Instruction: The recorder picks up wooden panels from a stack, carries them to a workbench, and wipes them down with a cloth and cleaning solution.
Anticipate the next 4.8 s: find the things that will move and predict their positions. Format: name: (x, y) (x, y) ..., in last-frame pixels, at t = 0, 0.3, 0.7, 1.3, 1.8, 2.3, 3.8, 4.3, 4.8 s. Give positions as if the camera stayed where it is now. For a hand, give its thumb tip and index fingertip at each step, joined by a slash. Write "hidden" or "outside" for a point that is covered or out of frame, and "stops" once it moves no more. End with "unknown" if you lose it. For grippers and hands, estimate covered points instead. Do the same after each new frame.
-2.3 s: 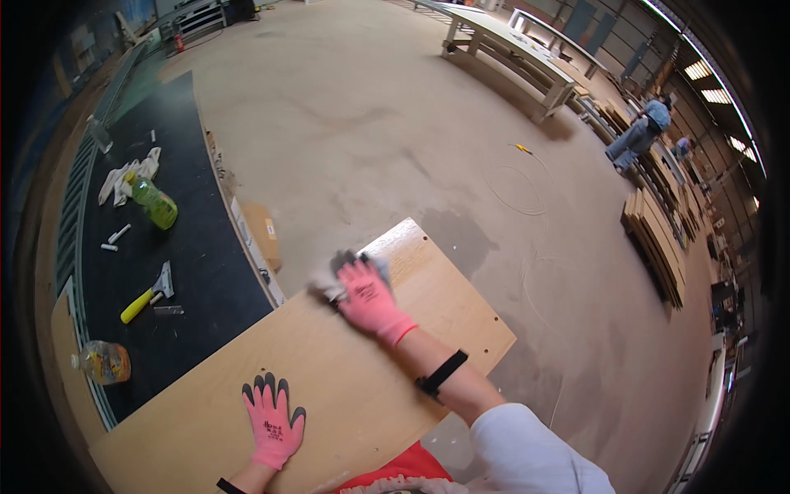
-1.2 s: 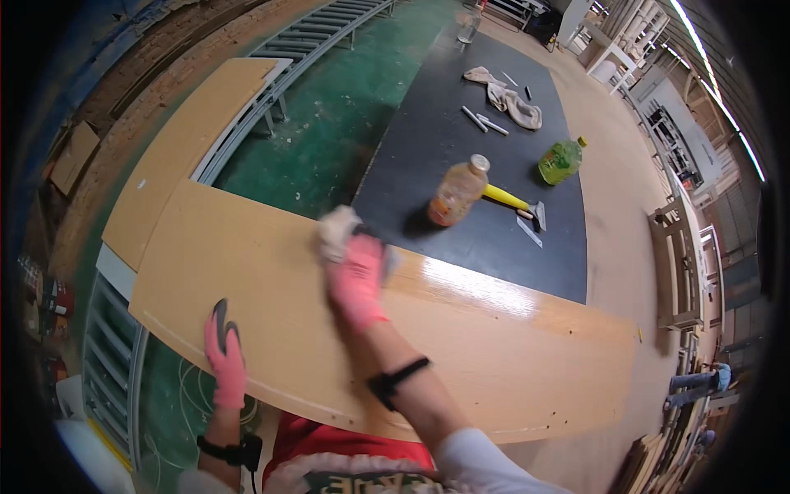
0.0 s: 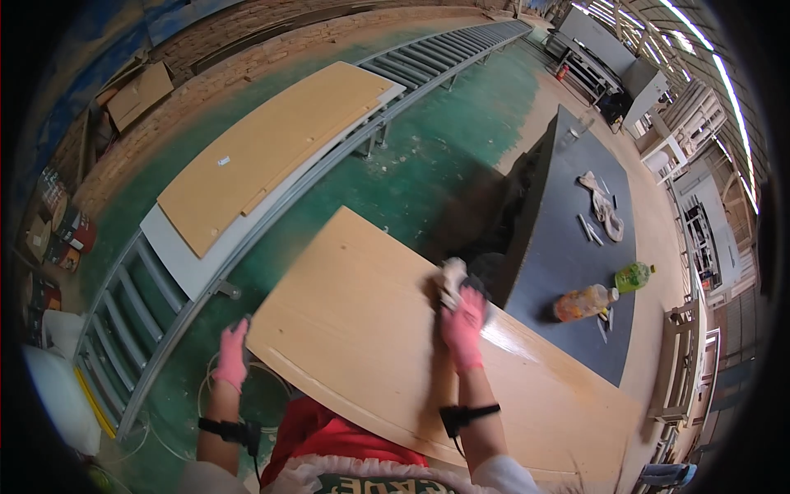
off-white wiping cloth: (454, 282) (317, 224) (349, 286) (359, 241) (326, 408) (320, 388) (376, 338) (507, 448) (573, 457)
left hand: (242, 321)/(249, 320) (252, 324)/(260, 321) (243, 329)/(257, 331) (225, 321)/(250, 327) (222, 291)/(239, 295) (274, 273)/(279, 276) (214, 301)/(220, 285) (459, 467)/(489, 448) (499, 464)/(529, 446)
right hand: (446, 307)/(465, 285) (314, 239)/(322, 226) (353, 313)/(367, 292) (350, 263)/(362, 251) (336, 434)/(332, 426) (322, 412)/(338, 397) (358, 374)/(358, 362) (486, 458)/(516, 448) (561, 464)/(577, 460)

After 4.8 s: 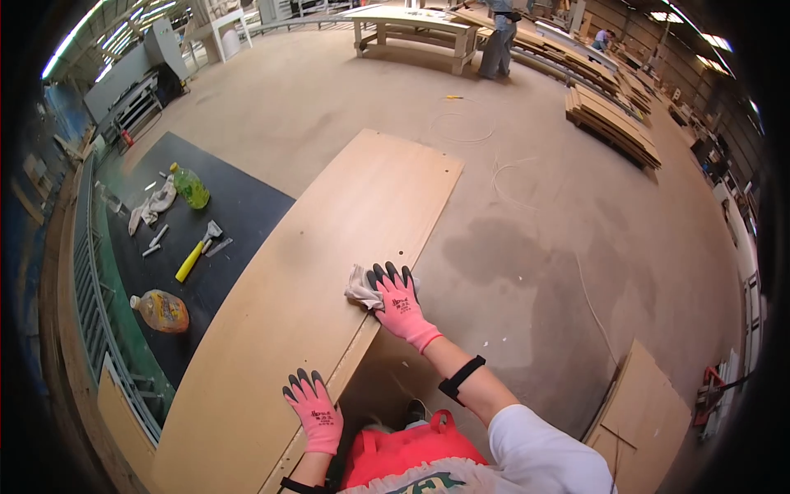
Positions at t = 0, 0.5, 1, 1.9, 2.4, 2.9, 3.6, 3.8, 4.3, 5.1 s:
long light wooden panel: (284, 327) (284, 327) (284, 327) (284, 327) (284, 327) (284, 327) (310, 317) (329, 310) (276, 258) (277, 301)
off-white wiping cloth: (365, 288) (386, 235) (368, 286) (391, 203) (380, 233) (402, 181) (474, 143) (493, 103) (435, 86) (385, 177)
left hand: (339, 407)/(312, 377) (342, 420)/(315, 392) (328, 419)/(311, 395) (337, 427)/(316, 395) (333, 427)/(312, 397) (316, 417)/(302, 405) (320, 434)/(306, 399) (286, 454)/(274, 409) (144, 311)/(136, 301) (191, 292)/(189, 302)
right hand: (373, 307)/(374, 279) (392, 249)/(395, 224) (385, 299)/(374, 279) (404, 216)/(401, 192) (389, 243)/(386, 227) (409, 190)/(411, 173) (481, 143)/(480, 145) (493, 99)/(489, 106) (447, 81)/(432, 83) (392, 200)/(396, 174)

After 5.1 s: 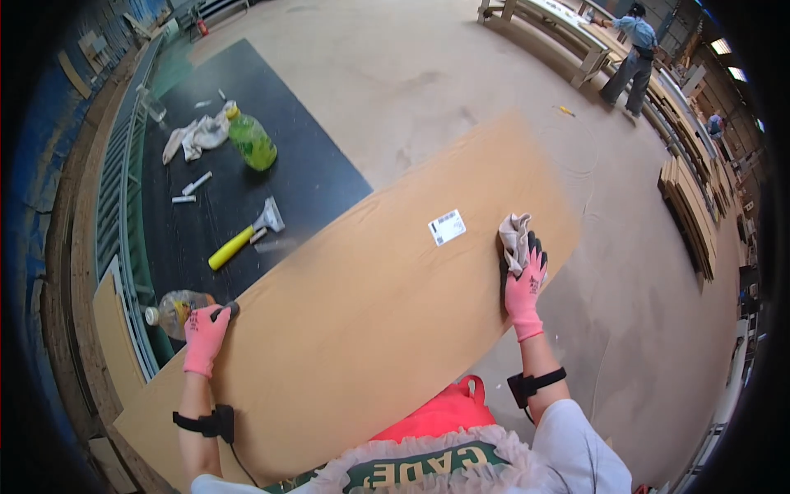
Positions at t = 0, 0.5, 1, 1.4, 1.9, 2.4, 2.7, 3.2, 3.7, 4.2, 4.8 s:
long light wooden panel: (333, 333) (372, 348) stops
off-white wiping cloth: (515, 238) (494, 279) (334, 462) (562, 238) (508, 280) (536, 263) (535, 265) (452, 154) (499, 157) (509, 154) (511, 188)
left hand: (228, 311)/(223, 317) (233, 325)/(232, 312) (322, 292)/(313, 271) (365, 256)/(340, 238) (383, 243)/(363, 224) (388, 243)/(369, 224) (388, 245)/(367, 226) (398, 250)/(376, 230) (387, 245)/(370, 228) (390, 247)/(375, 230) (374, 312)/(350, 294)
right hand: (511, 270)/(529, 243) (486, 307)/(499, 279) (338, 459)/(332, 457) (549, 263)/(561, 248) (512, 299)/(519, 271) (533, 289)/(549, 265) (532, 285)/(540, 259) (450, 166)/(455, 151) (498, 174)/(509, 156) (516, 172)/(526, 156) (506, 209)/(519, 187)

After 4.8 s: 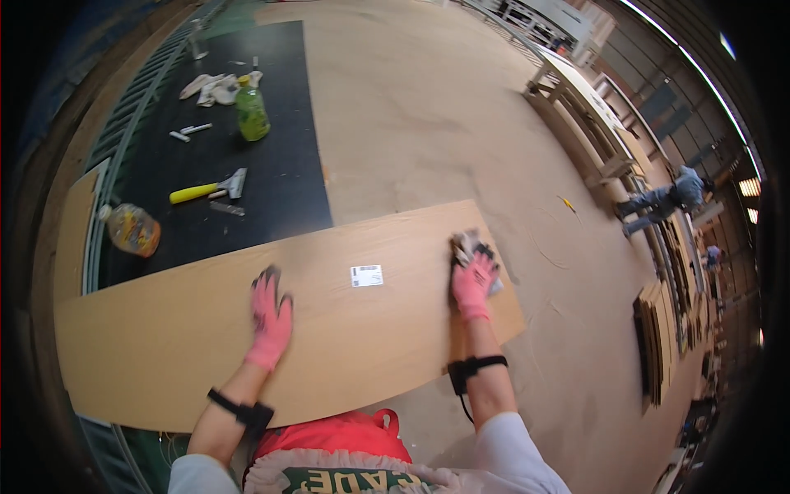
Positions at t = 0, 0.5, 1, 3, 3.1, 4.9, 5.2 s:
off-white wiping cloth: (468, 248) (195, 307) (332, 223) (189, 369) (191, 360) (173, 342) (135, 270)
left hand: (284, 303)/(270, 277) (201, 416)/(178, 404) (105, 429)/(108, 425) (82, 409)/(89, 404) (81, 408)/(88, 403) (88, 409)/(79, 396) (93, 416)/(82, 405)
right hand: (454, 266)/(476, 250) (207, 310)/(206, 290) (327, 247)/(339, 224) (197, 398)/(198, 373) (200, 390)/(202, 365) (162, 337)/(178, 323) (137, 297)/(144, 279)

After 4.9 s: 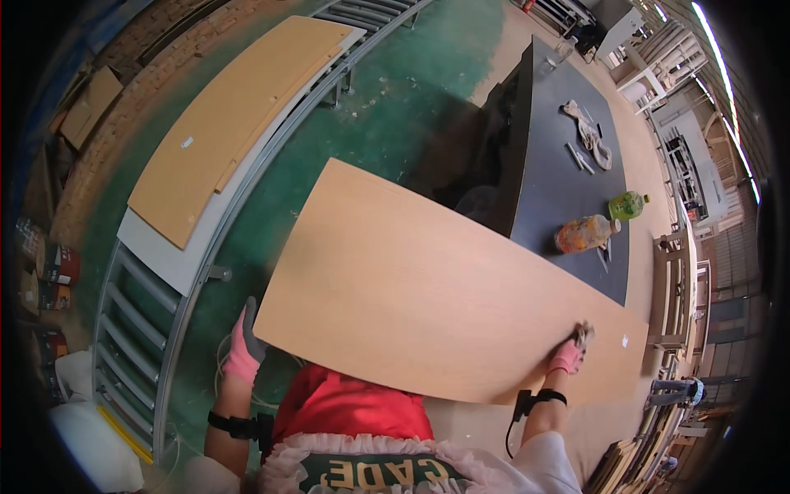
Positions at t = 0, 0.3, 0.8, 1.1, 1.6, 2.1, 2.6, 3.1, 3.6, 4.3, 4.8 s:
off-white wiping cloth: (581, 333) (516, 239) (206, 386) (367, 179) (281, 397) (260, 301) (580, 363) (371, 205) (370, 211) (359, 196) (334, 243)
left hand: (272, 327)/(251, 297) (256, 332)/(235, 306) (232, 371)/(252, 364) (250, 409)/(262, 412) (218, 356)/(231, 355) (234, 244)/(250, 245) (271, 247)/(280, 253) (260, 245)/(269, 248) (266, 245)/(272, 246) (268, 250)/(270, 251) (256, 259)/(256, 259)
right hand: (581, 329)/(585, 323) (506, 261)/(519, 251) (223, 370)/(223, 376) (367, 191)/(352, 187) (295, 395)/(289, 393) (288, 323)/(285, 290) (575, 363)/(577, 372) (382, 227)/(391, 211) (381, 239)/(397, 216) (378, 223)/(391, 196) (356, 262)/(366, 230)

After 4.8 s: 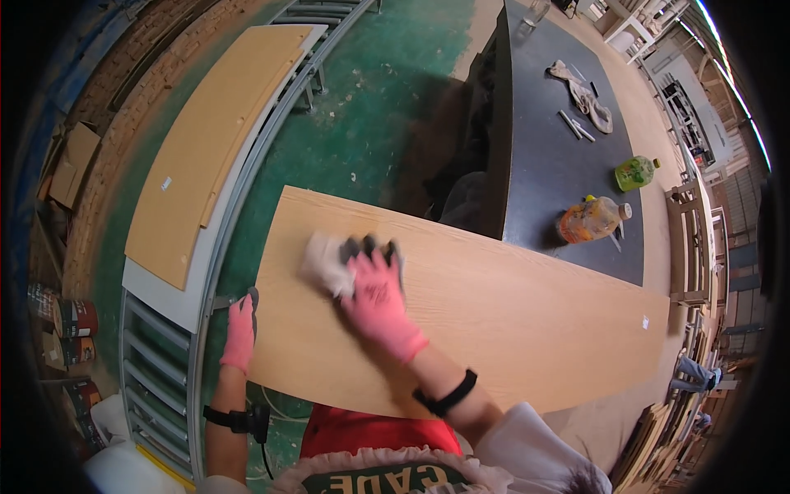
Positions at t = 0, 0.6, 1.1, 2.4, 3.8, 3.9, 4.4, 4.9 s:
long light wooden panel: (475, 327) (475, 327) (475, 327) (552, 344) (568, 333) (580, 337) (592, 396) outside
off-white wiping cloth: (328, 263) (571, 268) (457, 267) (663, 337) (620, 218) stops
left hand: (246, 296)/(250, 294) (249, 294)/(259, 295) (240, 282)/(250, 282) (438, 208)/(421, 213) (434, 219)/(412, 227) (438, 215)/(414, 224) (534, 222)/(516, 211) (551, 307)/(540, 288)
right hand: (342, 294)/(349, 257) (563, 289)/(581, 276) (454, 282)/(478, 264) (675, 343)/(665, 330) (571, 386)/(563, 387) (573, 393)/(562, 392) (538, 424)/(528, 413) (430, 487)/(423, 467)

